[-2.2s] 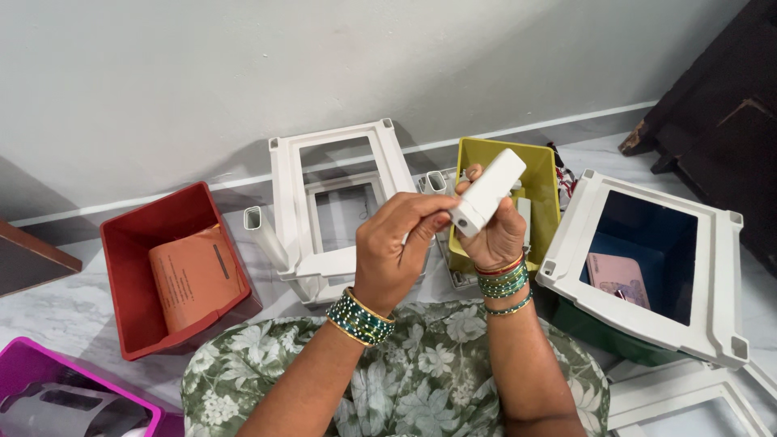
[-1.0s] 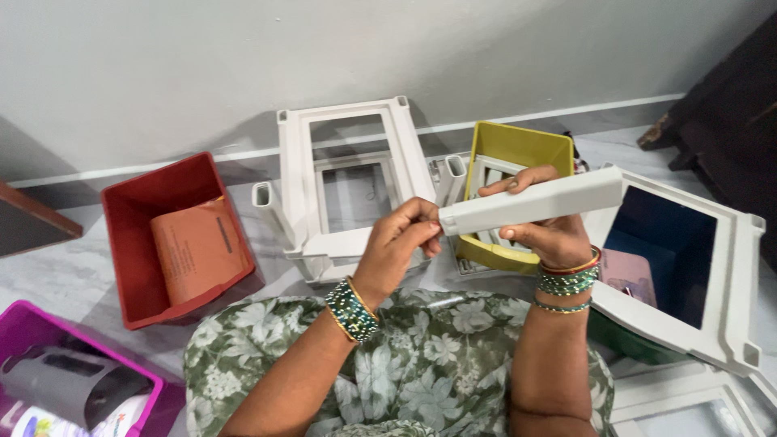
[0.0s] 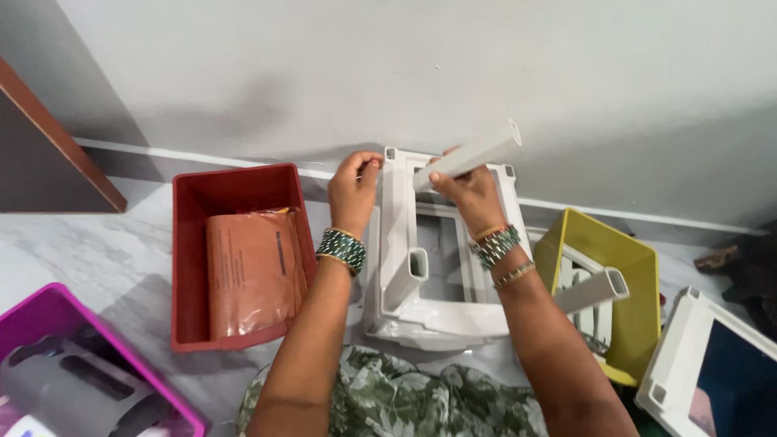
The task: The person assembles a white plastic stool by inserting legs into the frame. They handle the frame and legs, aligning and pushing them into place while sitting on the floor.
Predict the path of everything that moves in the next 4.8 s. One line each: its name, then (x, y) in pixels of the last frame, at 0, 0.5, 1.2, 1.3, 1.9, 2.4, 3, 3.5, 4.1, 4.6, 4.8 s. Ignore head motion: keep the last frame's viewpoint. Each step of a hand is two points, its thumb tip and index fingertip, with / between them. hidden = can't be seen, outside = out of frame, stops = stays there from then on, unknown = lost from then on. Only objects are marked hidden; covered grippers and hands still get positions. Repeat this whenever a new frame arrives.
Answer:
white plastic leg: (469, 155) (419, 113) (413, 111) (415, 110) (409, 111) (405, 119) (401, 125) (401, 128) (399, 129) stops
left hand: (375, 160)/(380, 155) (381, 161)/(376, 140) (384, 165)/(379, 144) (385, 165)/(379, 145) (384, 163)/(378, 143) (386, 168)/(375, 145) stops
right hand: (433, 176)/(444, 156) (389, 134)/(403, 119) (385, 145)/(402, 124) (386, 145)/(403, 126) (382, 146)/(402, 127) (379, 153)/(390, 131) (412, 67)/(411, 83) (413, 71)/(410, 90) (407, 72)/(412, 79) (401, 77)/(403, 92) (400, 79)/(407, 94)

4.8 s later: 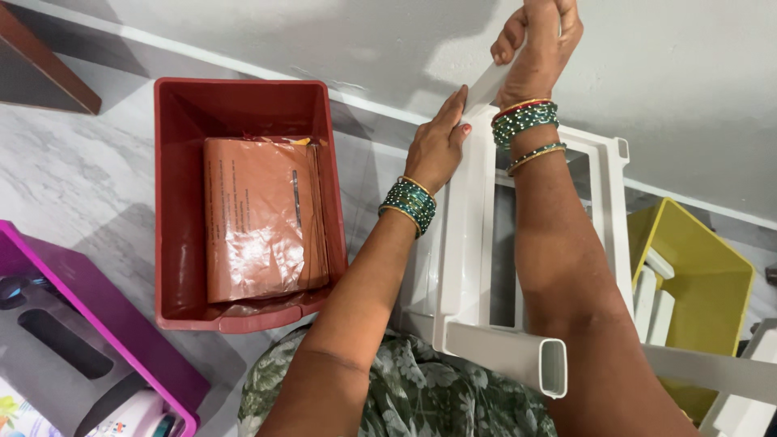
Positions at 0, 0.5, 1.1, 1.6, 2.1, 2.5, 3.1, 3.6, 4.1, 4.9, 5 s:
white plastic leg: (498, 73) (489, 77) (517, 63) (515, 63) (514, 64) (571, 64) stops
white plastic stool frame: (528, 233) (528, 233) (528, 233) (528, 233) (528, 233) (528, 233) (557, 254) (566, 264) (604, 287) (667, 324) (667, 324)
left hand: (467, 125)/(464, 83) (467, 127)/(459, 86) (469, 125)/(461, 86) (467, 123)/(464, 83) (463, 129)/(463, 91) (458, 207)/(448, 184) (471, 271)/(461, 221) (463, 263)/(458, 217) (426, 237)/(425, 212) (590, 387)/(622, 360) (585, 380)/(616, 356)
right hand: outside/(540, 18) outside/(534, 12) outside/(532, 6) outside/(528, 14) outside/(524, 19) (485, 140)/(534, 103) (591, 401)/(600, 388) (590, 391)/(596, 384) (594, 380)/(595, 373) (609, 333)/(610, 326) (590, 329)/(595, 324)

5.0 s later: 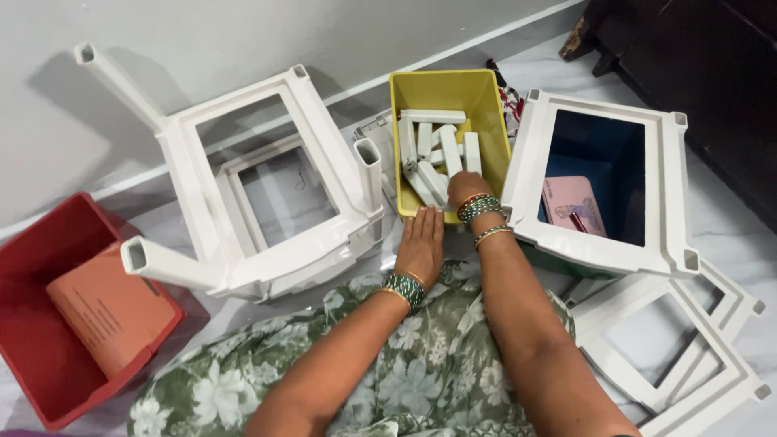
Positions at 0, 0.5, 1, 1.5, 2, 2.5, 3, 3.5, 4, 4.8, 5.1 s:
white plastic leg: (450, 152) (450, 152) (443, 156) (491, 126) (474, 140) (478, 142) (454, 144) (458, 142) (460, 134) (474, 127) (487, 114)
left hand: (436, 243)/(438, 208) (432, 247)/(436, 210) (433, 254)/(436, 212) (417, 190)/(448, 192) (407, 193)/(416, 193) (424, 211)/(408, 182) (423, 209)/(418, 190) (417, 206)/(413, 190) (404, 199)/(405, 184) (389, 171)/(386, 139) (352, 149)/(345, 120)
right hand: (453, 200)/(456, 193) (434, 199)/(449, 183) (441, 171)/(452, 164) (486, 153)/(473, 130) (467, 172)/(458, 128) (474, 171)/(463, 128) (473, 144)/(436, 116) (474, 145)/(441, 117) (472, 137)/(448, 114) (439, 164)/(444, 115) (459, 137)/(469, 98)

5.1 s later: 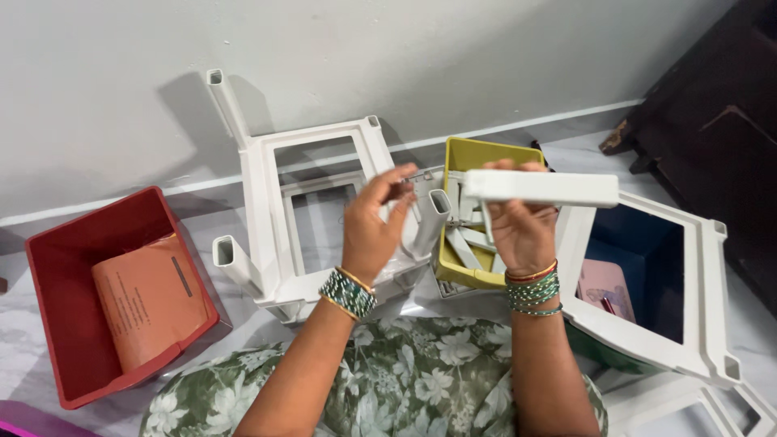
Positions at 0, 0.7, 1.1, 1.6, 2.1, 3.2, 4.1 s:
white plastic leg: (540, 188) (492, 187) (463, 151) (405, 90) (401, 84) (396, 86) (380, 88)
left hand: (408, 195)/(408, 169) (397, 152)/(378, 129) (393, 156)/(369, 129) (395, 156)/(374, 131) stops
right hand: (510, 203)/(525, 170) (472, 194)/(476, 177) (440, 163)/(447, 145) (392, 119)/(393, 97) (389, 114)/(388, 100) (387, 119)/(385, 100) (366, 51)/(373, 51)

